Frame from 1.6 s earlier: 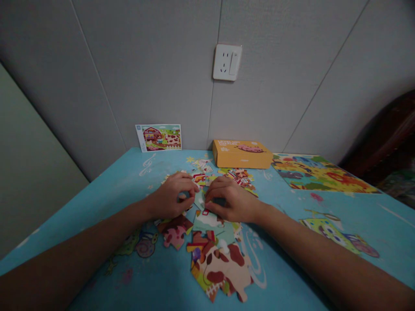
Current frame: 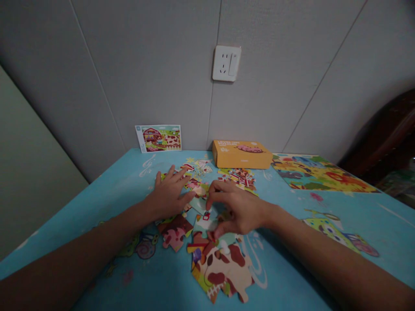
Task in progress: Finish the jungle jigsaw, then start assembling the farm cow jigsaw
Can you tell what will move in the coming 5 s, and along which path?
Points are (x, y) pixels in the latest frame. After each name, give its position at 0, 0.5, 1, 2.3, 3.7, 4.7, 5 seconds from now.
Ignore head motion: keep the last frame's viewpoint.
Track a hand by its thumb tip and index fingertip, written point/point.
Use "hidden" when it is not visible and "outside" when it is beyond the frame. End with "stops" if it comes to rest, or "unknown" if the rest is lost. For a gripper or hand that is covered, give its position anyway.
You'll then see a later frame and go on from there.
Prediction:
pink pig corner puzzle piece: (175, 232) (175, 232) (175, 232) hidden hidden (181, 216) (194, 225)
pale blue sky puzzle piece: (206, 222) (203, 212) (200, 207) hidden hidden hidden hidden
cow and fence puzzle piece: (212, 275) (212, 275) (212, 275) (205, 266) hidden hidden hidden
red and orange puzzle piece: (200, 246) (195, 239) (196, 235) (198, 231) hidden hidden hidden
left hand: (193, 192)/(190, 177) (200, 232)/(205, 192) (191, 211)/(209, 196) (211, 254)/(224, 222) (194, 224)/(213, 197) (182, 183)/(178, 191) (194, 192)/(190, 194)
right hand: (213, 237)/(208, 211) (218, 236)/(210, 206) (233, 240)/(217, 209) (237, 173)/(233, 173) (222, 184)/(217, 178) (206, 212)/(196, 194) (210, 208)/(197, 196)

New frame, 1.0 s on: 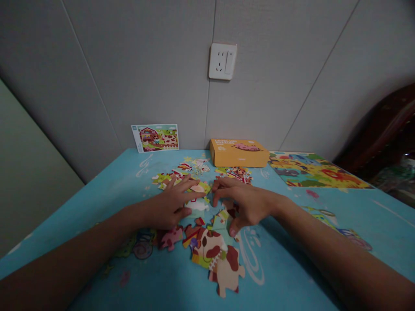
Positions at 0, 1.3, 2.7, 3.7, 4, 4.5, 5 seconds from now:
pink pig corner puzzle piece: (170, 238) hidden hidden (179, 215) (192, 224) (195, 224) (200, 212)
cow and fence puzzle piece: (209, 248) (203, 264) hidden hidden hidden hidden hidden
left hand: (189, 210)/(206, 195) (208, 253)/(221, 220) (192, 223)/(210, 196) (180, 183)/(176, 191) (191, 191)/(187, 194) (183, 195)/(189, 200) (196, 219)/(197, 206)
right hand: (231, 238)/(215, 208) (235, 171)/(230, 171) (220, 183)/(215, 177) (204, 210)/(194, 193) (207, 207)/(195, 195) (196, 247)/(195, 212) (208, 196)/(204, 194)

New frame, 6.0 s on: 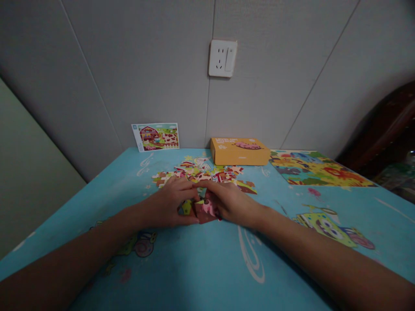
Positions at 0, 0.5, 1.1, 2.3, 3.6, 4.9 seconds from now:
pink pig corner puzzle piece: (206, 210) (207, 214) (200, 222) (197, 230) (196, 235) (188, 216)
cream puzzle piece with one brown spot: hidden hidden hidden hidden (222, 206) (212, 226)
left hand: (199, 219)/(197, 207) (189, 216)/(203, 200) (195, 217)/(200, 217) (190, 217)/(198, 220) (196, 215)/(204, 201) (193, 227)/(200, 219)
right hand: (214, 200)/(195, 187) (208, 205)/(195, 202) (206, 208)/(198, 208) (208, 220)/(216, 223) (227, 220)/(224, 198) (215, 221)/(225, 221)

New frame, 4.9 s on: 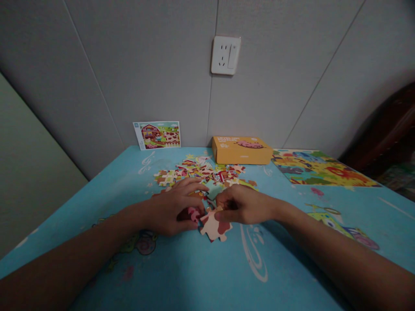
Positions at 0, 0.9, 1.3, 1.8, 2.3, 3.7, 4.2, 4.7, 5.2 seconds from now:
pink pig corner puzzle piece: (190, 214) (187, 214) (188, 212) (189, 208) hidden (169, 193) stops
cream puzzle piece with one brown spot: (215, 225) (220, 234) (224, 240) (224, 240) (224, 240) (226, 241) (221, 245) (207, 232) (205, 231)
left hand: (195, 226)/(202, 217) (185, 217)/(209, 218) (180, 219)/(214, 225) (194, 213)/(200, 211) (194, 205)/(201, 199) (212, 263)/(232, 245) (218, 270)/(233, 252) (213, 256)/(219, 224) (212, 250)/(211, 229)
right hand: (217, 220)/(228, 220) (224, 224)/(227, 223) (223, 213)/(239, 216) (226, 188)/(229, 187) (228, 183)/(226, 182) (245, 167)/(240, 166) (238, 171)/(235, 170) (239, 171)/(240, 166) (239, 165)/(243, 168)

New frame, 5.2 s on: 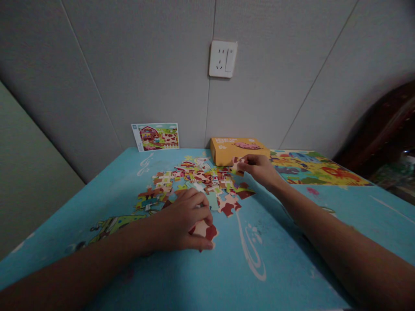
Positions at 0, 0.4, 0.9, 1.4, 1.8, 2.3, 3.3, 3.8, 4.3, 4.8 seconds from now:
cream puzzle piece with one brown spot: (205, 232) (203, 228) (193, 198) hidden hidden hidden hidden hidden hidden (193, 201)
cow puzzle piece with yellow-green edge: (239, 165) (227, 171) (213, 197) (209, 220) (212, 225) (213, 234) (213, 236) (210, 233) stops
cow puzzle piece with large brown patches: (229, 205) (229, 205) (229, 205) (224, 201) (220, 199) (223, 197) (223, 197) (222, 198) (225, 199) (228, 199)
left hand: (212, 250)/(210, 229) (204, 241)/(217, 224) (195, 199)/(206, 197) (204, 211)/(218, 203) (210, 237)/(220, 220) (205, 236)/(218, 236) (203, 236)/(214, 232) (198, 233)/(215, 220) (198, 233)/(210, 224) (197, 207)/(202, 203)
right hand: (237, 166)/(241, 169) (228, 178)/(228, 161) (219, 206)/(219, 188) (227, 217)/(231, 211) (219, 195)/(230, 198) (227, 174)/(235, 184) (229, 185)/(229, 185) (226, 204)/(224, 191) (228, 204)/(228, 190) (233, 182)/(235, 182)

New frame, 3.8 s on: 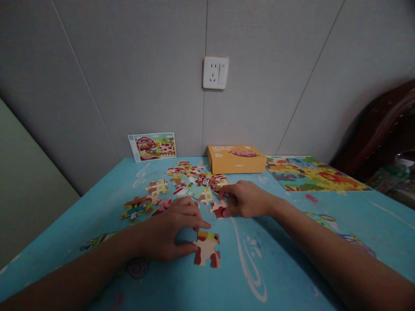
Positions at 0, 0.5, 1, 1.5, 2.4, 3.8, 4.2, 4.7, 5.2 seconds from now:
cow puzzle piece with yellow-green edge: (207, 249) (206, 250) (206, 250) (206, 250) (206, 250) (207, 250) (199, 233) stops
cow puzzle piece with large brown patches: (220, 209) (222, 209) (226, 209) (226, 209) (221, 210) (220, 216) (222, 218) (221, 233) (223, 233)
left hand: (195, 249)/(211, 234) (194, 248)/(207, 238) (193, 220)/(199, 215) (193, 212)/(196, 207) (194, 212)/(199, 209) (203, 275)/(218, 247) (195, 252)/(210, 229) (199, 253)/(210, 233) (199, 254)/(210, 225)
right hand: (224, 215)/(222, 201) (225, 215)/(226, 200) (231, 191)/(233, 192) (231, 186)/(233, 189) (221, 218)/(220, 203) (223, 230)/(226, 214) (229, 233)/(223, 215) (225, 243)/(222, 225) (223, 220)/(225, 218)

